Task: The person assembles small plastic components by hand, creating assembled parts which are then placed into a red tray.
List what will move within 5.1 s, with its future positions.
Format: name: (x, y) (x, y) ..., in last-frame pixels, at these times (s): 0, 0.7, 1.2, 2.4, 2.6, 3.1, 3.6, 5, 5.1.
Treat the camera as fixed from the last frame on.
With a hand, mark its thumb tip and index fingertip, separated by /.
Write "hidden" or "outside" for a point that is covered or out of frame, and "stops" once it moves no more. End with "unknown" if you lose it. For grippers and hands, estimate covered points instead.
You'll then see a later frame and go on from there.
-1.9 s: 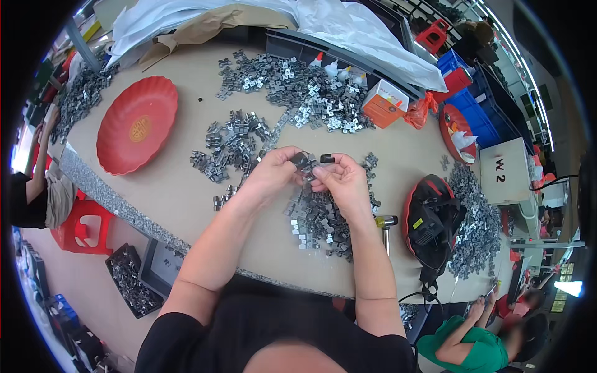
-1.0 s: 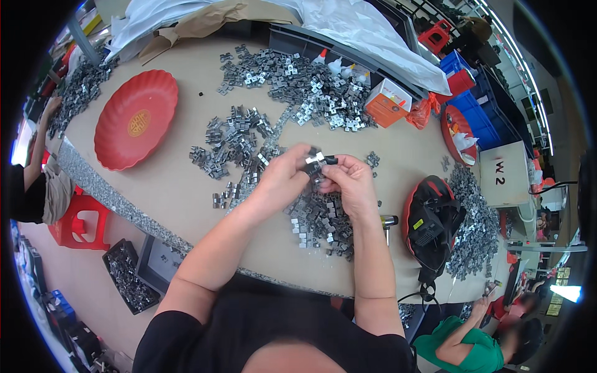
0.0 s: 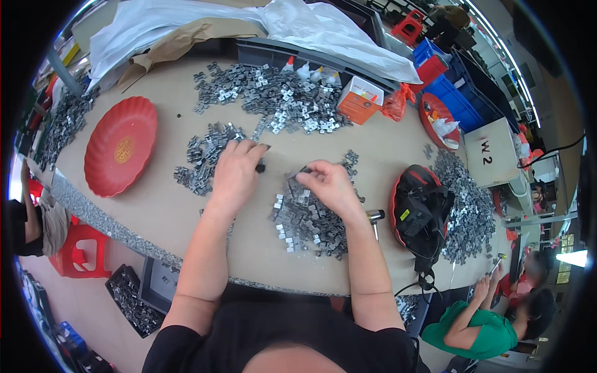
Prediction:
small grey hinge piece with clip: hidden (263, 153) (287, 163) (290, 170) (291, 171) (296, 167) (301, 167) hidden hidden
small flat grey hinge piece: (352, 157) (352, 153) (297, 167) (297, 169) (300, 168) (304, 166) (306, 165) hidden hidden
left hand: (257, 170)/(267, 159) (261, 163)/(263, 155) (282, 165)/(289, 160) (287, 167)/(289, 164) (286, 169)/(288, 167) (296, 179)/(299, 170) (295, 183)/(304, 177) (245, 149)/(250, 143) (248, 150)/(254, 142)
right hand: (303, 176)/(306, 174) (356, 157)/(364, 157) (304, 173)/(309, 156) (304, 176)/(304, 169) (306, 175)/(306, 168) (309, 176)/(308, 172) (312, 170)/(311, 172) (298, 138)/(306, 127) (298, 139)/(305, 124)

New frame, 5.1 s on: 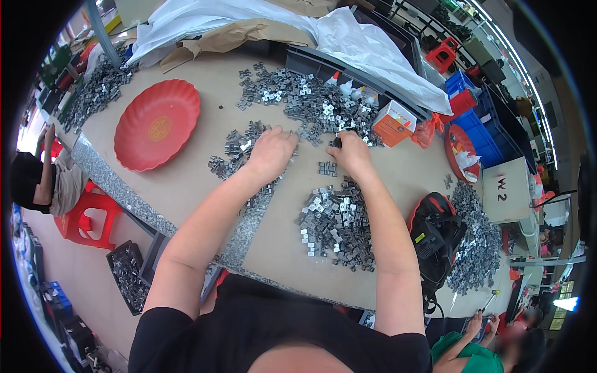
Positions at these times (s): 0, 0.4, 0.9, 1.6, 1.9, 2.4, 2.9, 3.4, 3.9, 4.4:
small grey hinge piece with clip: hidden (304, 144) (318, 169) (319, 176) (321, 174) (317, 172) (332, 181) hidden hidden hidden
small flat grey hinge piece: hidden (344, 148) (328, 170) (327, 175) (327, 173) (325, 171) (340, 179) hidden hidden hidden
small flat grey hinge piece: hidden hidden hidden hidden hidden hidden hidden hidden (356, 147) (332, 176)
left hand: (285, 153)/(291, 146) (297, 155)/(304, 142) (312, 171)/(319, 165) (313, 178)/(323, 173) (315, 182)/(326, 175) (315, 187)/(325, 170) (321, 197)/(330, 187) (277, 178)/(286, 165) (271, 167)/(275, 156) (286, 180)/(291, 158)
right hand: (332, 150)/(341, 138) (342, 150)/(346, 142) (331, 177)/(331, 169) (328, 182)/(327, 175) (330, 182)/(329, 178) (330, 183)/(328, 180) (342, 186)/(340, 184) (366, 158)/(372, 160) (358, 154)/(365, 146) (334, 182)/(331, 173)

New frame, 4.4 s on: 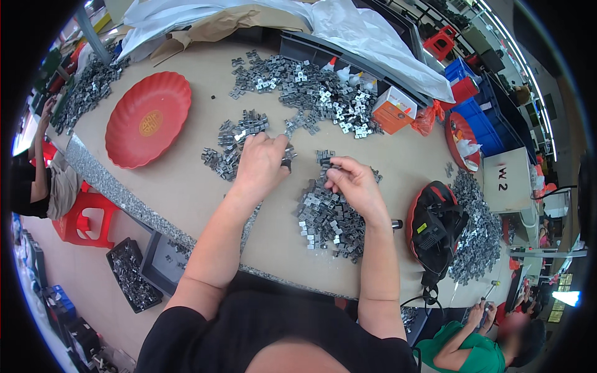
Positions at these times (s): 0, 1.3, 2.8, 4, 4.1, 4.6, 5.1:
small grey hinge piece with clip: (288, 154) (333, 173) hidden hidden hidden hidden hidden
small flat grey hinge piece: (329, 165) (343, 170) hidden hidden hidden hidden hidden
small grey hinge piece with clip: hidden hidden (310, 154) (304, 188) (304, 188) (318, 163) (312, 160)
small flat grey hinge piece: hidden hidden (341, 150) (345, 157) (339, 160) (324, 165) (321, 162)
left hand: (282, 170)/(286, 148) (324, 193)/(334, 181) (304, 160)/(310, 152) (298, 199)/(301, 185) (295, 200)/(300, 188) (318, 163)/(324, 153) (308, 158)/(311, 153)
right hand: (332, 171)/(329, 162) (344, 178)/(343, 175) (345, 153)/(347, 142) (350, 159)/(352, 152) (344, 162)/(345, 156) (329, 170)/(327, 161) (325, 168)/(326, 160)

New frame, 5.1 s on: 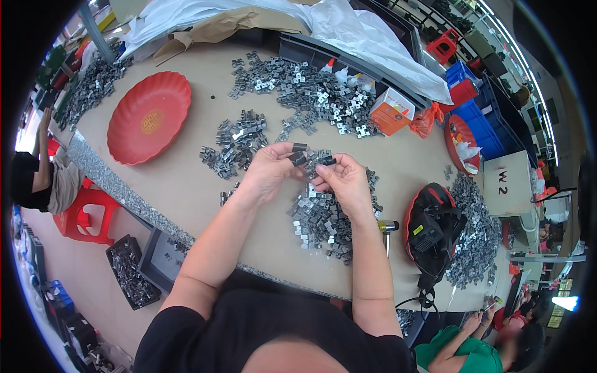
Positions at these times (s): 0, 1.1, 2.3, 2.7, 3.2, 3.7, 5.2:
small grey hinge piece with clip: (309, 160) (324, 166) hidden hidden hidden hidden hidden
small flat grey hinge piece: (317, 162) (331, 162) hidden hidden hidden hidden hidden
small grey hinge piece with clip: hidden hidden (272, 168) (293, 152) (304, 159) (301, 159) (314, 176)
small flat grey hinge piece: hidden hidden hidden (320, 128) (313, 159) (310, 164) (322, 172)
left hand: (305, 158)/(308, 153) (327, 181)/(326, 160) (268, 183)/(267, 161) (287, 157)/(291, 145) (297, 166)/(302, 149) (295, 167)/(303, 154) (306, 192)/(315, 183)
right hand: (322, 168)/(323, 160) (334, 174)/(331, 171) (324, 132)/(333, 133) (322, 138)/(327, 125) (320, 154)/(316, 149) (313, 170)/(319, 155) (325, 178)/(325, 174)

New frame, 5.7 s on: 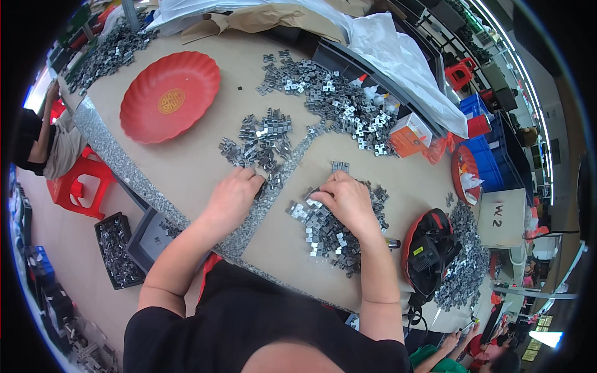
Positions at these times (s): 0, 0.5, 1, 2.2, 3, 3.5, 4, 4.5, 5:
small grey hinge piece with clip: hidden (274, 181) (292, 133) (299, 137) (318, 160) (320, 169) (322, 168) (325, 177) hidden
small flat grey hinge piece: hidden hidden hidden (330, 139) (325, 166) (327, 170) (331, 167) (332, 175) hidden
left hand: (250, 193)/(262, 183) (267, 195)/(277, 180) (287, 140)/(293, 127) (286, 142)/(293, 132) (308, 163)/(317, 159) (311, 168)/(319, 166) (320, 179)/(325, 171) (313, 187)/(330, 178) (308, 158)/(315, 149)
right hand: (322, 194)/(329, 192) (324, 129)/(335, 131) (325, 132)/(332, 127) (339, 141)/(347, 147) (329, 173)/(331, 167) (333, 176)/(331, 167) (334, 176)/(330, 174) (338, 178)/(337, 180) (348, 147)/(348, 139)

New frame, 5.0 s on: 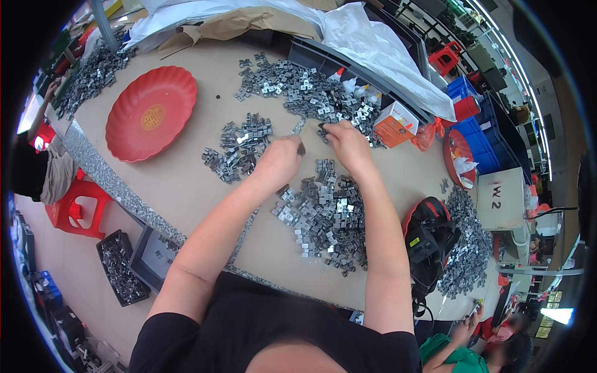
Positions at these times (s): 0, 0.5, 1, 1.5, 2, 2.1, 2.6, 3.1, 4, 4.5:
small grey hinge piece with clip: hidden (293, 145) (300, 153) (305, 166) (310, 167) (310, 168) (321, 167) hidden hidden hidden
small flat grey hinge piece: hidden (331, 135) (311, 157) (313, 166) (318, 167) (318, 167) (328, 165) hidden hidden hidden
small grey hinge piece with clip: hidden hidden hidden hidden hidden hidden hidden hidden (258, 192) (305, 145)
small flat grey hinge piece: hidden hidden hidden hidden hidden hidden hidden hidden (330, 129) (329, 147)
left hand: (290, 159)/(296, 149) (284, 149)/(289, 142) (290, 155)/(296, 154) (296, 164)/(302, 161) (306, 172)/(311, 166) (306, 173)/(310, 168) (311, 188)/(322, 175) (260, 173)/(273, 160) (252, 203)/(259, 181) (295, 149)/(303, 149)
right hand: (329, 143)/(328, 135) (327, 148)/(328, 143) (318, 160)/(322, 153) (316, 175)/(318, 161) (320, 176)/(319, 167) (320, 176)/(320, 167) (330, 173)/(328, 173) (324, 175)/(324, 174) (335, 137)/(337, 122) (336, 151)/(335, 145)

